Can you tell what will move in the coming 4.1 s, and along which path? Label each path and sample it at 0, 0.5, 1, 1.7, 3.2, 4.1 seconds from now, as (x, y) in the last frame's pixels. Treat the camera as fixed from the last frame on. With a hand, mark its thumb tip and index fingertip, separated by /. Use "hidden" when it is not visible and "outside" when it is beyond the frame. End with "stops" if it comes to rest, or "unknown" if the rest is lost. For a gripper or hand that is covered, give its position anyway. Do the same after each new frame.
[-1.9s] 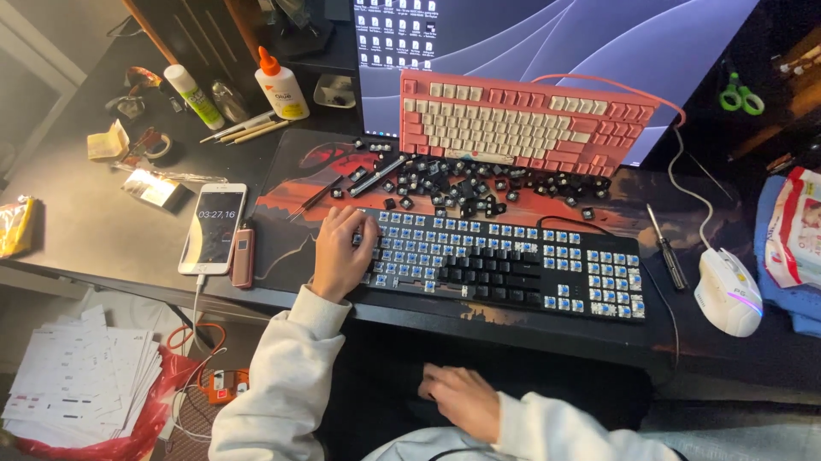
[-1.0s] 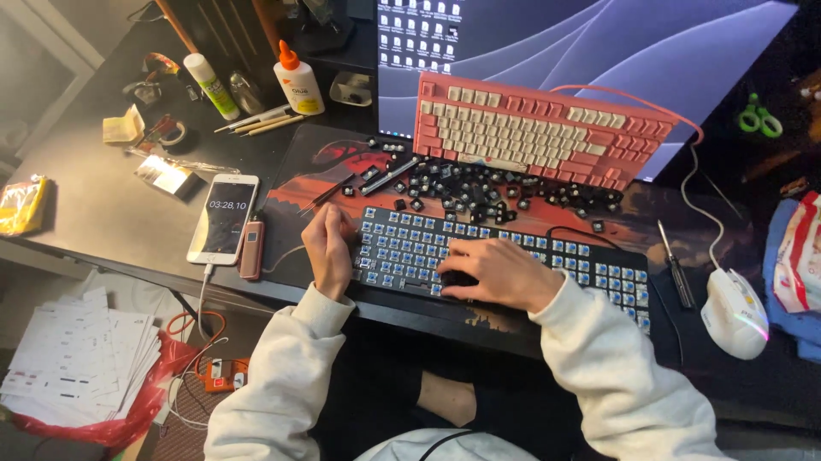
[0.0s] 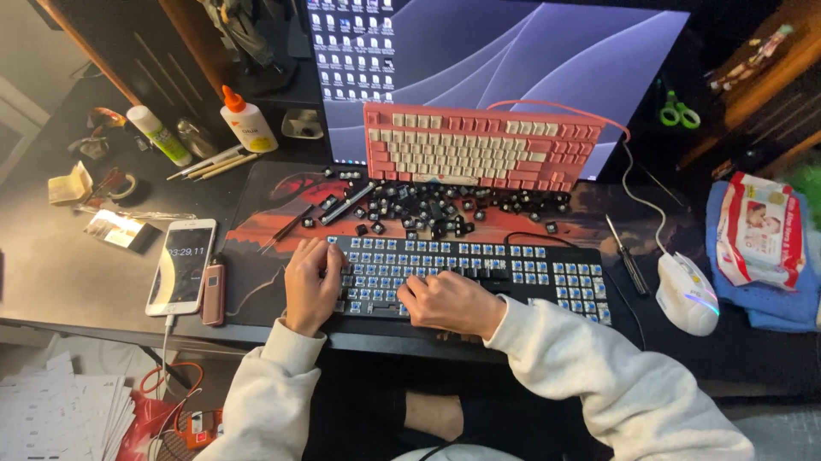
right hand: (412, 305)/(419, 296) (415, 294)/(421, 298) (433, 252)/(412, 251) (419, 291)/(426, 279) (419, 286)/(429, 280) (428, 306)/(435, 292)

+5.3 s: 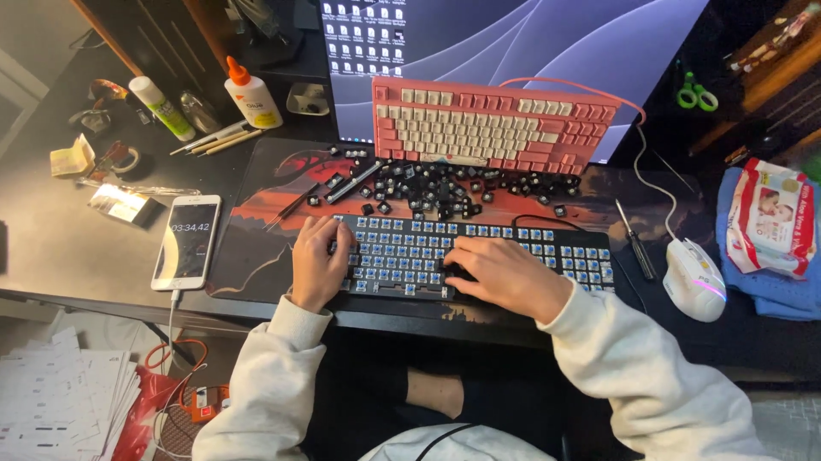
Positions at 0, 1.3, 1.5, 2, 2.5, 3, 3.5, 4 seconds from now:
right hand: (449, 275)/(449, 263) (439, 271)/(444, 258) (440, 271)/(441, 253) (460, 228)/(463, 222) (470, 253)/(460, 227) (449, 257)/(455, 248) (446, 261)/(451, 241) (467, 217)/(455, 186)

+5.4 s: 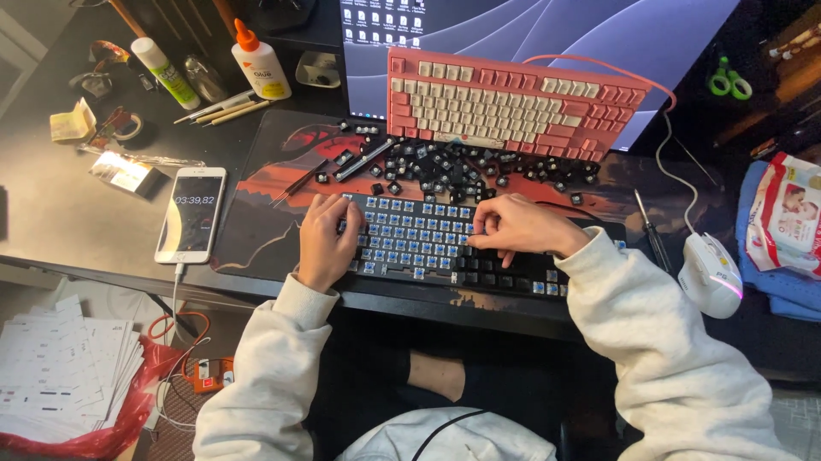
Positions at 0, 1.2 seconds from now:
right hand: (473, 245)/(479, 241) (457, 246)/(469, 249)

